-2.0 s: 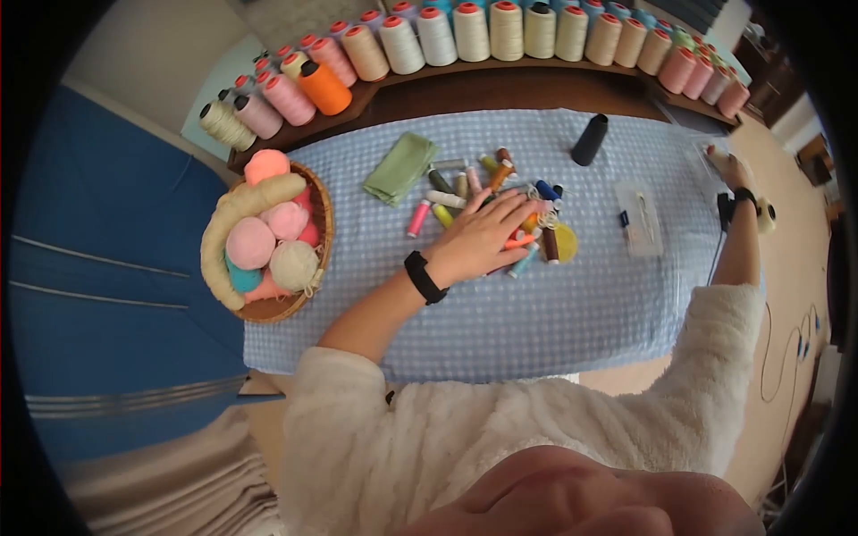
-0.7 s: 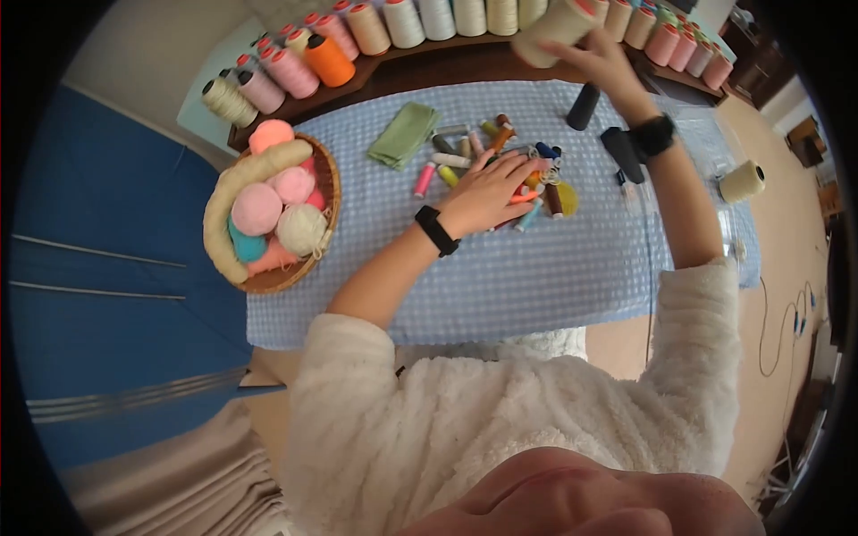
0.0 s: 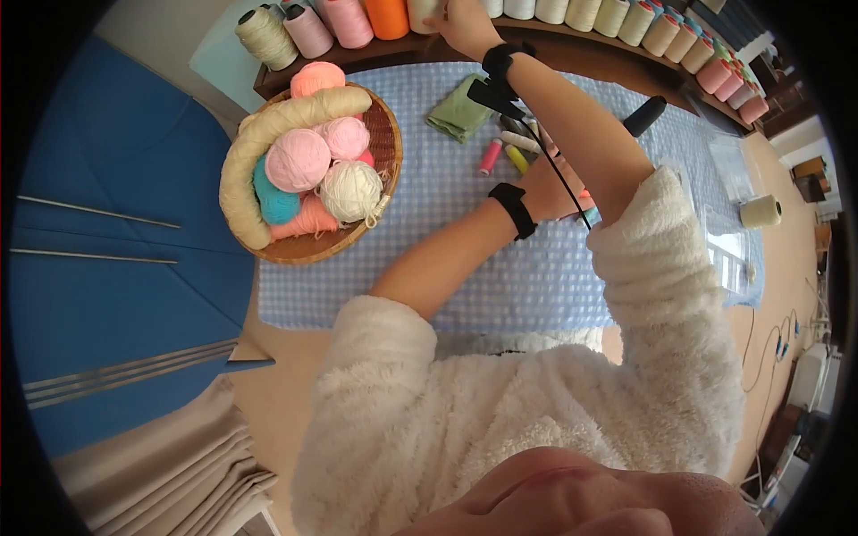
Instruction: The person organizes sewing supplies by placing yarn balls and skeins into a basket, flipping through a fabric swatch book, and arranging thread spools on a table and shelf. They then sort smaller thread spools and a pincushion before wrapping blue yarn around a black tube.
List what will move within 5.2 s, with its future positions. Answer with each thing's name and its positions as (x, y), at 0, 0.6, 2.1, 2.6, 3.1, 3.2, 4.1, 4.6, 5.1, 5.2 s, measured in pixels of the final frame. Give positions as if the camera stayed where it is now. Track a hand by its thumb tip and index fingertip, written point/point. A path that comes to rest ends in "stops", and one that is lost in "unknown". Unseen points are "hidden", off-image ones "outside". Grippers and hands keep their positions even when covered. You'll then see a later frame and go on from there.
clear plastic organizer box: (699, 213) (699, 213) (699, 213) (701, 216) (691, 209) (691, 209) (691, 209) (691, 207) (673, 148) (668, 150)
right hand: (430, 13)/outside (512, 37)/(502, 21) (699, 259)/(704, 259) (682, 247)/(687, 244) (735, 188)/(741, 183) (732, 187)/(737, 184) (702, 180)/(707, 162) (703, 179)/(702, 175) (690, 116)/(687, 118) (683, 116)/(678, 114)

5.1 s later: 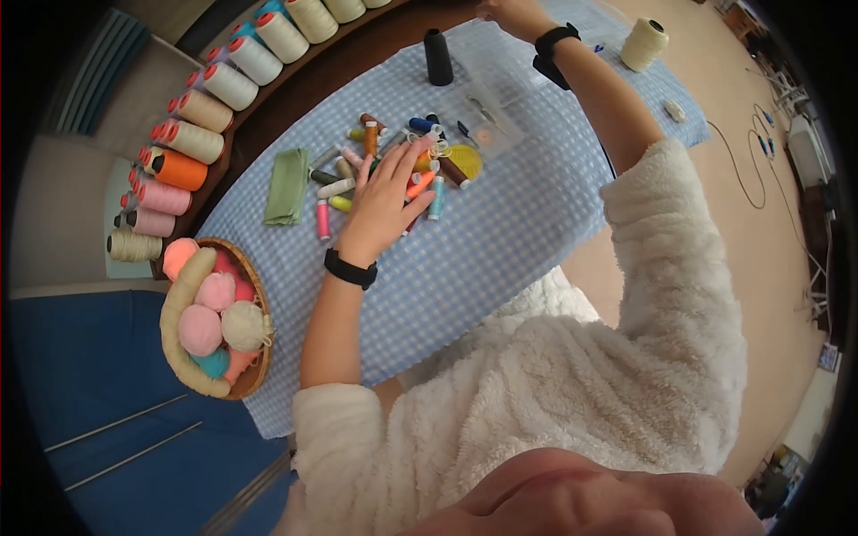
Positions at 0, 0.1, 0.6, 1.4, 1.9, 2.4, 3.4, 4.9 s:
clear plastic organizer box: (491, 62) (488, 67) (499, 78) (529, 109) stops
black tube: (438, 58) (438, 58) (404, 64) (389, 88) stops
small red thread spool: hidden hidden hidden (407, 180) (354, 169) (360, 180) stops
left hand: (430, 193)/(423, 142) (430, 193)/(425, 141) (430, 193)/(421, 142) (421, 185)/(414, 154) (375, 168)/(356, 160) (242, 127)/(245, 118) (288, 214)/(284, 209) (257, 314)/(222, 322)
right hand: (490, 14)/(491, 19) (485, 21)/(480, 22) (402, 70)/(392, 45) (430, 86)/(426, 64) (437, 146)/(440, 138) (431, 137)/(428, 133) stops

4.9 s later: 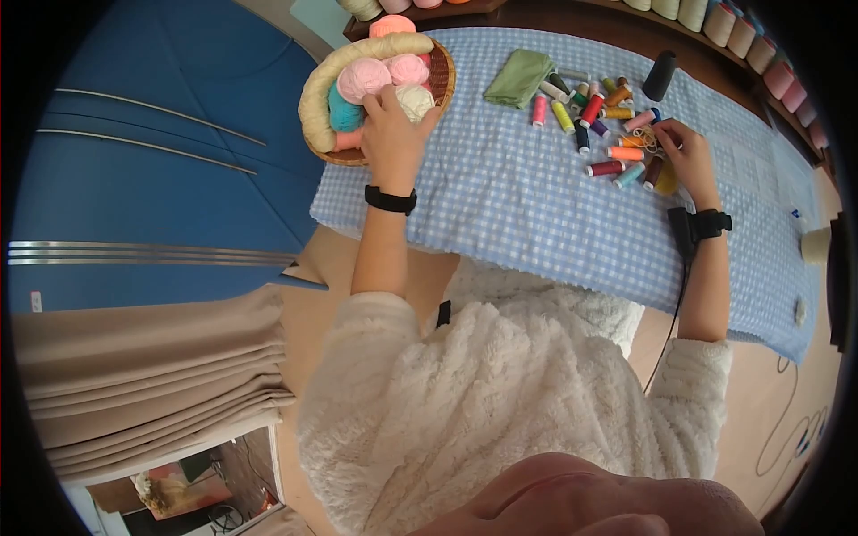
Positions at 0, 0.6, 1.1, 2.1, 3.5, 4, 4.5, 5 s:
white yarn ball: (412, 105) (520, 68) (609, 117) (469, 80) (407, 106) stops
large light pink yarn ball: (363, 79) (363, 79) (363, 79) (363, 79) (363, 79) (363, 79) (364, 81) (366, 61)
left hand: (428, 113)/(396, 91) (526, 95)/(488, 43) (608, 143)/(605, 86) (481, 100)/(463, 58) (428, 127)/(405, 94) (421, 129)/(396, 96) (378, 88)/(337, 67) (398, 71)/(349, 42)
right hand: (660, 131)/(659, 128) (659, 130)/(657, 125) (631, 146)/(635, 95) (638, 139)/(641, 85) (677, 438)/(658, 421) (731, 370)/(732, 337) (640, 120)/(638, 122) (643, 126)/(639, 124)

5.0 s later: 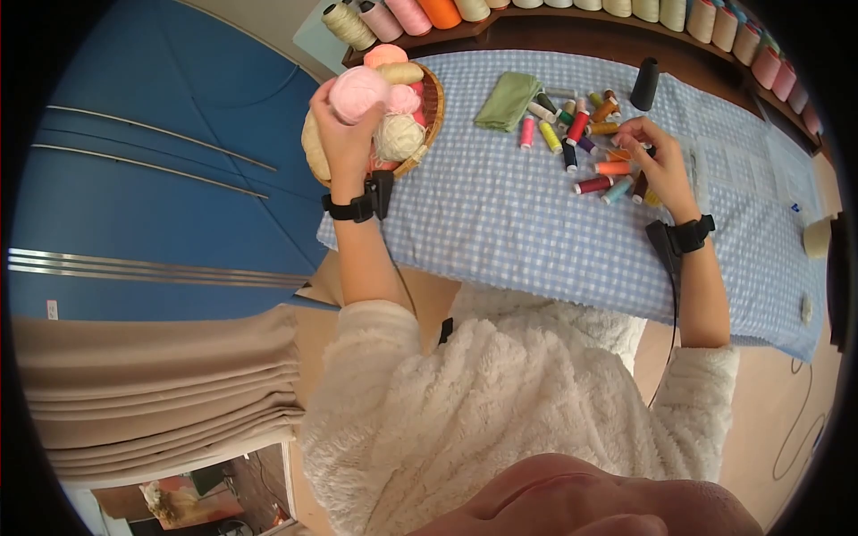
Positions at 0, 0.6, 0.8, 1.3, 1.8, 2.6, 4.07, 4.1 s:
large light pink yarn ball: (359, 95) (558, 105) (585, 131) (591, 152) (468, 101) (359, 113) stops
glossy pale gold thread cone with black core: (349, 27) (349, 27) (349, 27) (349, 27) (349, 27) (348, 31) (624, 102) (631, 106)
left hand: (386, 105)/(341, 79) (528, 84)/(567, 91) (568, 118)/(584, 111) (592, 185)/(591, 121) (486, 124)/(452, 79) (336, 30)/(312, 6) (594, 61)/(608, 84) (600, 63)/(615, 88)
right hand: (625, 138)/(622, 135) (620, 145)/(617, 113) (616, 148)/(617, 118) (600, 176)/(602, 117) (604, 162)/(599, 112) (608, 159)/(597, 122) (636, 148)/(670, 92) (641, 144)/(673, 93)

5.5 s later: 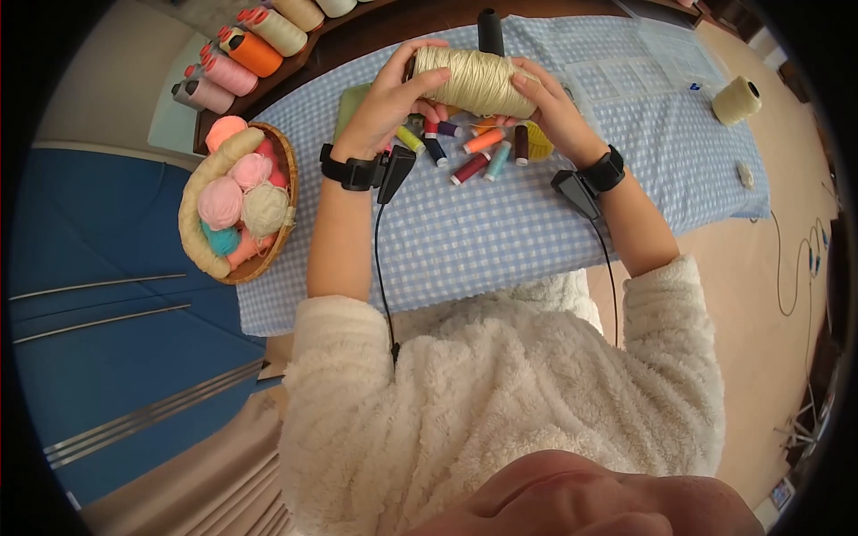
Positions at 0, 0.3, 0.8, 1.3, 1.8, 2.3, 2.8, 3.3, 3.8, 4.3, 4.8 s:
glossy pale gold thread cone with black core: (473, 82) (470, 79) (481, 67) (490, 54) (487, 58) (479, 71) (488, 67) (478, 75) (480, 62) (487, 65) (463, 84)
left hand: (443, 69)/(451, 51) (436, 63)/(443, 51) (462, 73)/(449, 51) (434, 56)/(426, 41) (449, 63)/(451, 45) (446, 62)/(449, 43) (453, 66)/(426, 14) (458, 66)/(443, 52) (463, 80)/(454, 80) (455, 61)/(430, 36) (449, 60)/(419, 36)
right hand: (508, 81)/(493, 67) (495, 96)/(491, 62) (492, 98)/(502, 48) (516, 74)/(505, 54) (526, 61)/(494, 63) (519, 66)/(478, 77) (539, 61)/(486, 89) (493, 94)/(489, 61) (488, 100)/(510, 45) (529, 64)/(482, 73) (486, 103)/(479, 72)

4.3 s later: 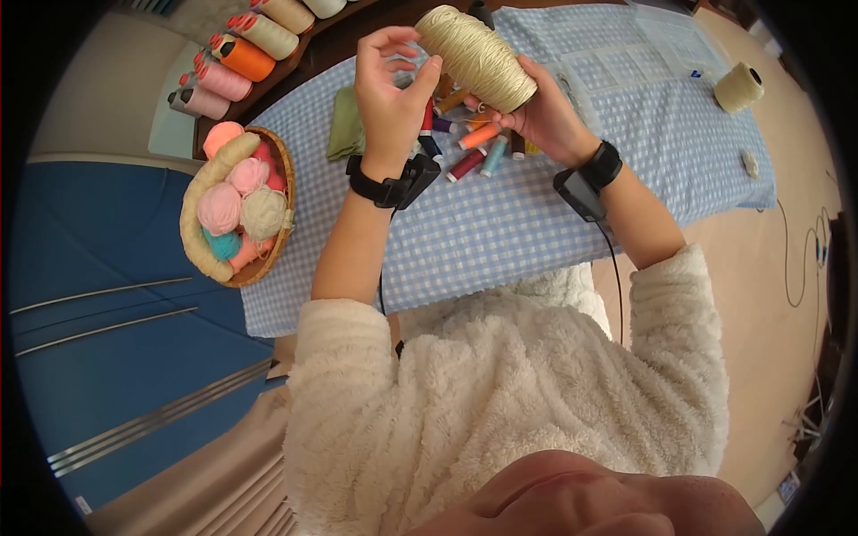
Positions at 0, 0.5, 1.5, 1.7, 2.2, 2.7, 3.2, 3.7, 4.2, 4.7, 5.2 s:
glossy pale gold thread cone with black core: (476, 59) (453, 80) (479, 59) (482, 63) (488, 88) (495, 90) (493, 92) (504, 93) (509, 89) (499, 90) (492, 91)
left hand: (442, 57)/(415, 33) (437, 57)/(407, 33) (436, 53)/(405, 11) (449, 57)/(429, 19) (434, 58)/(428, 48) (445, 72)/(437, 43) (438, 75)/(437, 44) (431, 73)/(448, 44) (451, 71)/(448, 30) (437, 55)/(448, 68) (428, 50)/(444, 79)
right hand: (519, 56)/(472, 68) (476, 99)/(470, 67) (528, 54)/(468, 82) (530, 57)/(473, 93) (523, 61)/(458, 89) (526, 63)/(461, 88) (528, 69)/(460, 92) (532, 62)/(462, 94) (531, 60)/(465, 93) (521, 71)/(465, 101) (524, 68)/(465, 107)

